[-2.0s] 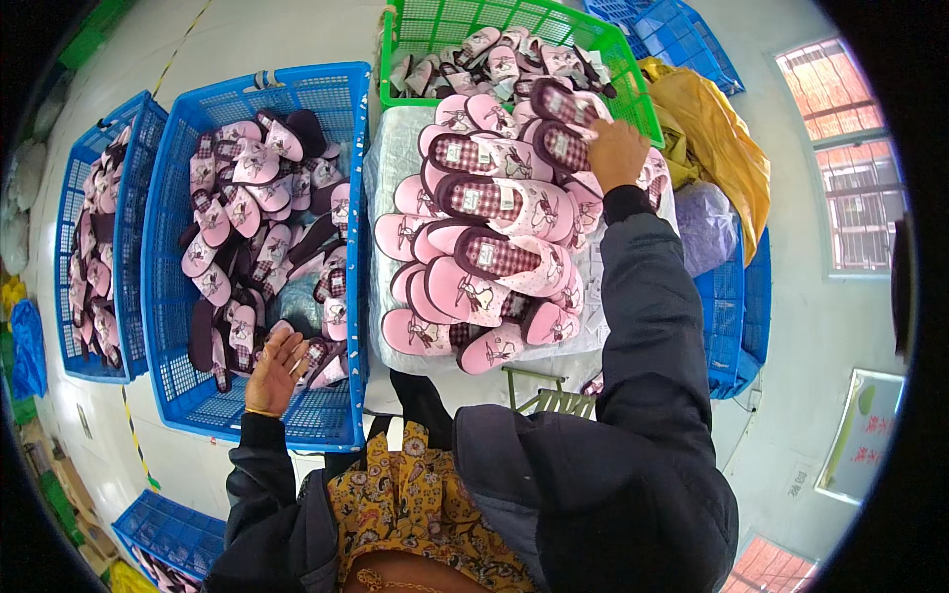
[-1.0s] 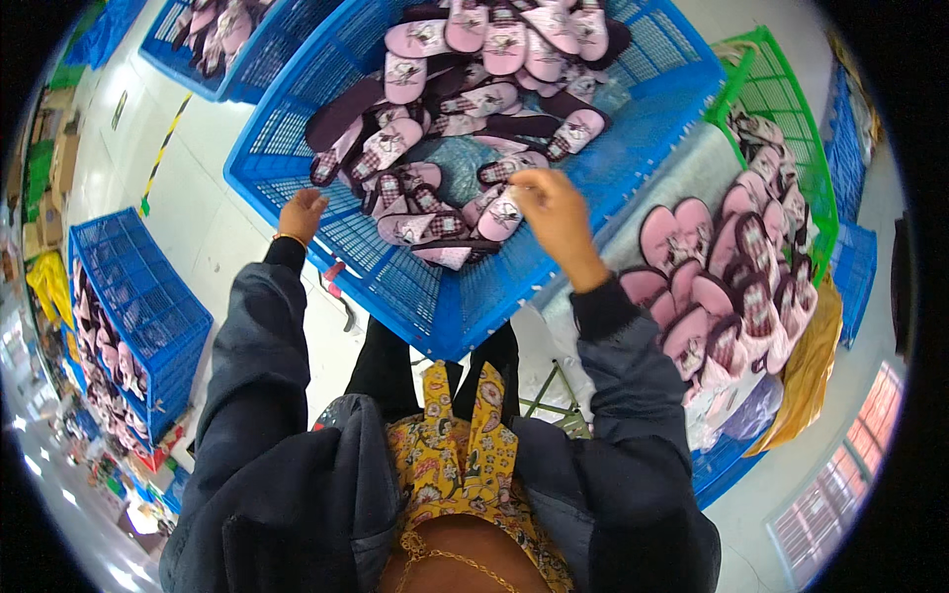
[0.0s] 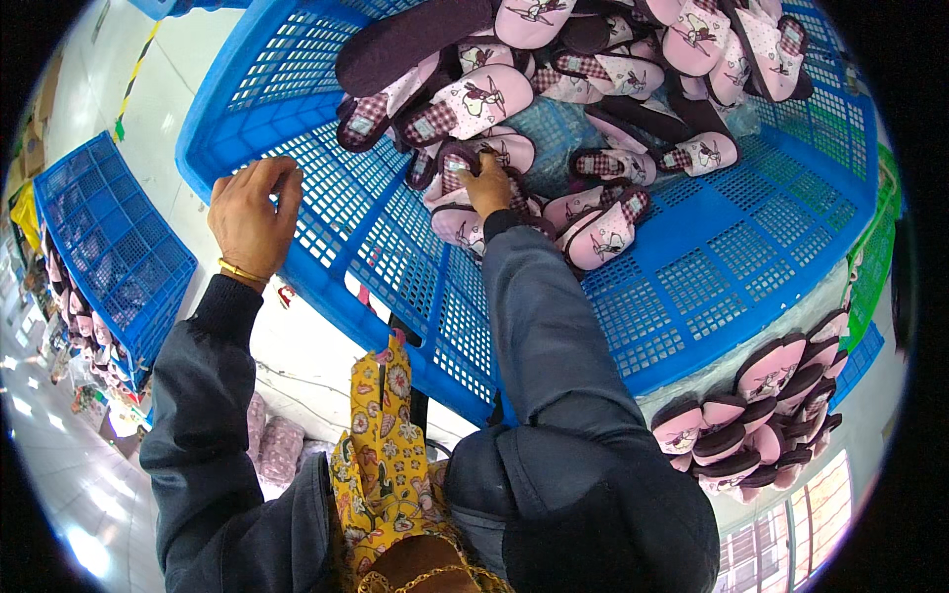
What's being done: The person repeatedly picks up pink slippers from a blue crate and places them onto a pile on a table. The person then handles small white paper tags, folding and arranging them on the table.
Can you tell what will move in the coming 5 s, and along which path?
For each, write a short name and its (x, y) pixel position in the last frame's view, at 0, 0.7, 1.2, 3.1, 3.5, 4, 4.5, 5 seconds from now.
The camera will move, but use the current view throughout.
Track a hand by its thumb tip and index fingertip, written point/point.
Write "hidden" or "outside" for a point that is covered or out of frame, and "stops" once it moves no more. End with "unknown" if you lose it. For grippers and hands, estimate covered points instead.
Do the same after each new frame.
pair of pink slippers: (482, 160) (492, 152) (491, 115) (490, 106) (505, 101) (543, 117) (683, 375) (752, 542)
left hand: (293, 175)/(290, 169) (289, 179)/(286, 172) (290, 180)/(288, 176) (284, 180)/(282, 174) (282, 185)/(277, 182) (277, 183)/(274, 179) (318, 161)/(309, 158) (408, 271)/(406, 267)
right hand: (458, 171)/(477, 156) (472, 155)/(474, 146) (471, 133)/(462, 123) (477, 117)/(484, 112) (498, 108)/(501, 101) (548, 131)/(543, 133) (649, 410)/(676, 398) (720, 554)/(732, 551)

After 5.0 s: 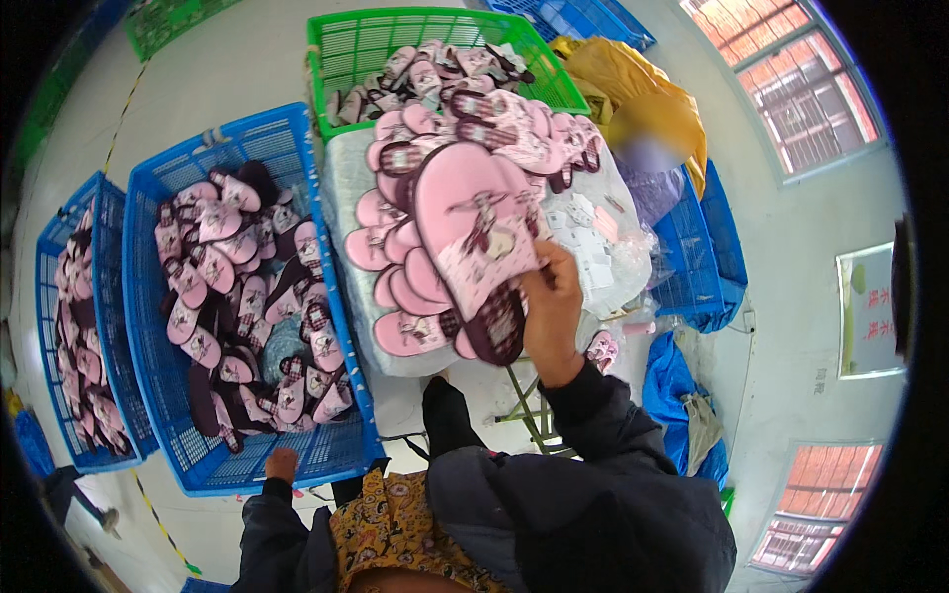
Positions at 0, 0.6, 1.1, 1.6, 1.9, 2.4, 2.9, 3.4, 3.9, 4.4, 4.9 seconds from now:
pair of pink slippers: (477, 237) (572, 158) (566, 163) stops
pair of pink slippers: hidden hidden hidden (293, 392) (293, 392) (294, 397) (304, 396) (299, 397) (289, 400) (246, 405) (373, 335)
left hand: (294, 461)/(292, 461) (343, 453)/(339, 451) (352, 443)/(348, 447) (289, 451)/(289, 448) (237, 472)/(235, 471) (218, 466)/(219, 471) (219, 468)/(219, 472) (220, 468)/(220, 471) (219, 464)/(219, 468) (242, 458)/(244, 459) (303, 489)/(306, 490)
right hand: (524, 276)/(531, 249) (576, 177)/(580, 172) (580, 202)/(589, 195) (420, 337)/(415, 329) (305, 399)/(306, 393) (296, 390)/(290, 373) (298, 390)/(296, 383) (295, 408)/(290, 411) (288, 402)/(288, 397) (258, 397)/(252, 395) (409, 353)/(403, 334)

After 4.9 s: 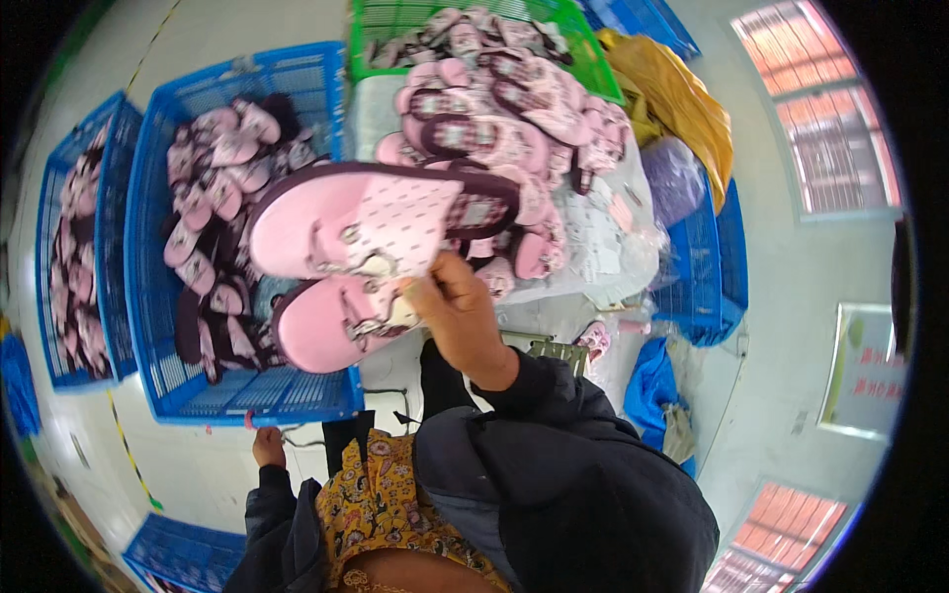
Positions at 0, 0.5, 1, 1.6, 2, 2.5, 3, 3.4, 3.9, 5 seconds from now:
pair of pink slippers: (371, 259) (640, 184) (626, 153) (614, 158) stops
pair of pink slippers: (312, 284) (312, 284) (312, 284) (312, 284) (312, 284) (312, 284) (312, 284) (313, 293) (289, 309) (169, 348)
left hand: (272, 430)/(276, 432) (331, 395)/(328, 403) (331, 423)/(332, 433) (349, 416)/(347, 427) (355, 389)/(355, 399) (260, 403)/(261, 405) (196, 390)/(195, 393) (194, 393)/(194, 400) (194, 396)/(194, 403) (236, 405)/(239, 410)
right hand: (405, 283)/(401, 265) (661, 195)/(652, 182) (623, 169)/(638, 161) (632, 174)/(624, 177) (623, 222)/(612, 214) (372, 302)/(367, 300) (300, 281)/(304, 274) (319, 285)/(312, 269) (302, 311)/(303, 312) (255, 316)/(258, 319)

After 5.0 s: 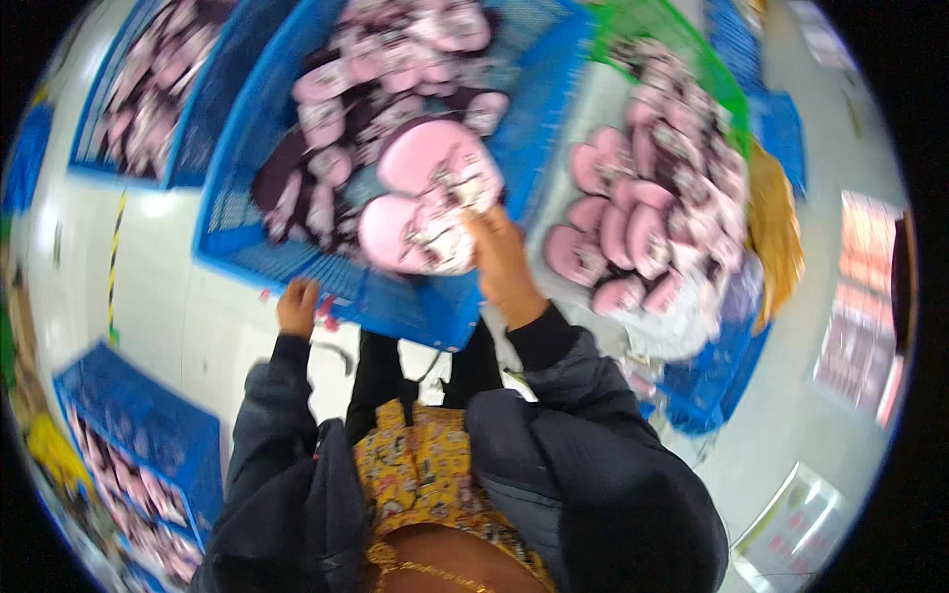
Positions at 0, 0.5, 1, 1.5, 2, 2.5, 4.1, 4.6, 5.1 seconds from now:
pair of pink slippers: (430, 200) (791, 333) (800, 329) (781, 305) (788, 314) hidden hidden hidden hidden
pair of pink slippers: (412, 253) (412, 253) (412, 253) (412, 253) (412, 253) (412, 253) (364, 261) (366, 221) (369, 244)
left hand: (313, 283)/(310, 289) (317, 344)/(312, 342) (383, 334)/(376, 340) (390, 346)/(383, 349) (778, 432)/(767, 415) (463, 545)/(631, 492) (274, 267)/(272, 264) stops
right hand: (466, 213)/(462, 217) (711, 305)/(709, 283) (697, 288)/(713, 279) (692, 270)/(682, 273) (563, 380)/(564, 385) (458, 304)/(457, 307) (376, 261)/(373, 256) (376, 213)/(380, 201) (372, 225)/(376, 218)

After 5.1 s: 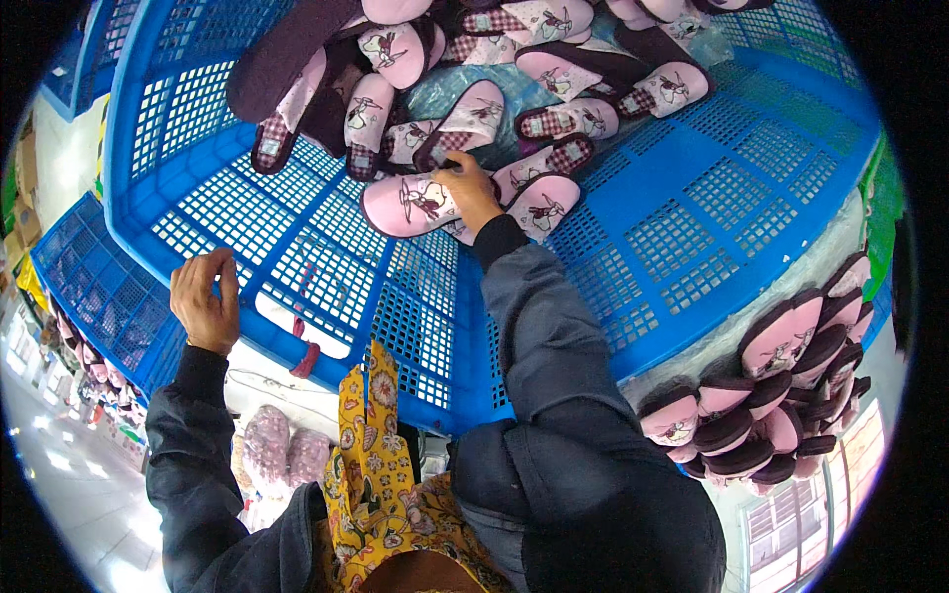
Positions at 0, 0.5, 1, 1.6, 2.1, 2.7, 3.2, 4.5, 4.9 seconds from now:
pair of pink slippers: (418, 203) (486, 170) (485, 107) (551, 98) (475, 124) (378, 313) (492, 137) (353, 159) (394, 168)
single pink slipper: (564, 74) (564, 74) (564, 74) (581, 79) (497, 74) (408, 169) (415, 160) stops
left hand: (226, 262)/(227, 256) (228, 263)/(228, 258) (228, 265)/(228, 261) (219, 264)/(218, 260) (227, 264)/(225, 260) (247, 245)/(240, 242) (230, 255)/(227, 252) (235, 267)/(232, 262) (234, 265)/(231, 260)
right hand: (435, 170)/(446, 155) (485, 152)/(491, 140) (493, 130)/(498, 112) (548, 114)/(552, 99) (503, 104)/(501, 91) (417, 247)/(410, 201) (492, 165)/(508, 149) (366, 159)/(363, 144) (393, 154)/(396, 137)

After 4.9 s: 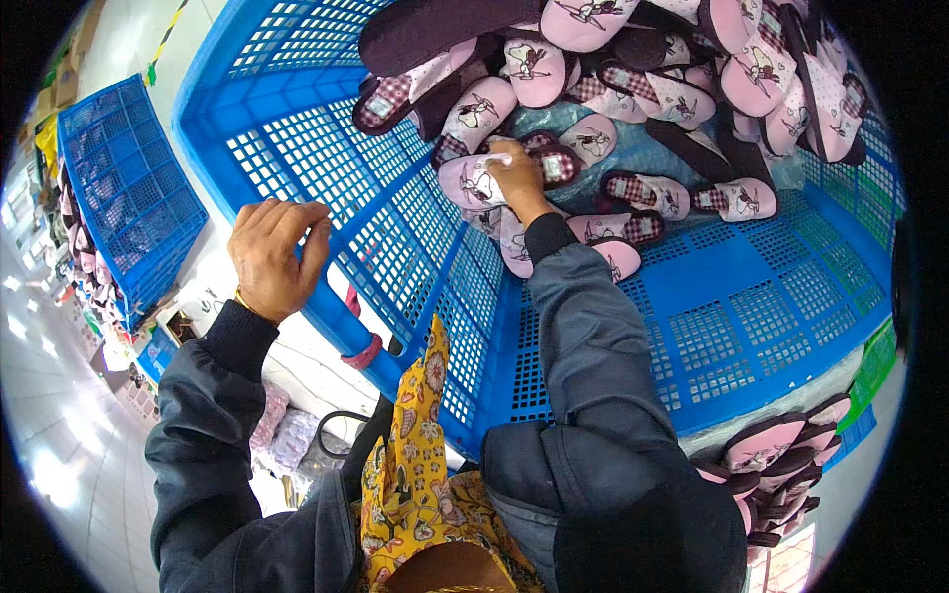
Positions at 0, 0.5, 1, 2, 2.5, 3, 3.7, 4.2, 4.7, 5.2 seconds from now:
pair of pink slippers: (489, 178) (473, 181) (498, 206) (548, 148) (578, 155) (626, 312) (686, 584) (720, 514) (717, 521) hidden
left hand: (323, 223)/(322, 217) (323, 224)/(324, 218) (319, 225)/(322, 219) (309, 219)/(308, 216) (312, 218)/(314, 215) (350, 190)/(345, 179) (319, 276)/(316, 270) (414, 384)/(405, 373) (388, 362)/(378, 347) (310, 187)/(306, 166)
right hand: (490, 162)/(496, 147) (462, 146)/(484, 142) (515, 179)/(513, 178) (545, 160)/(558, 145) (590, 177)/(589, 173) (630, 362)/(635, 336) outside (714, 539)/(716, 531) (660, 540)/(656, 530) (615, 461)/(605, 454)

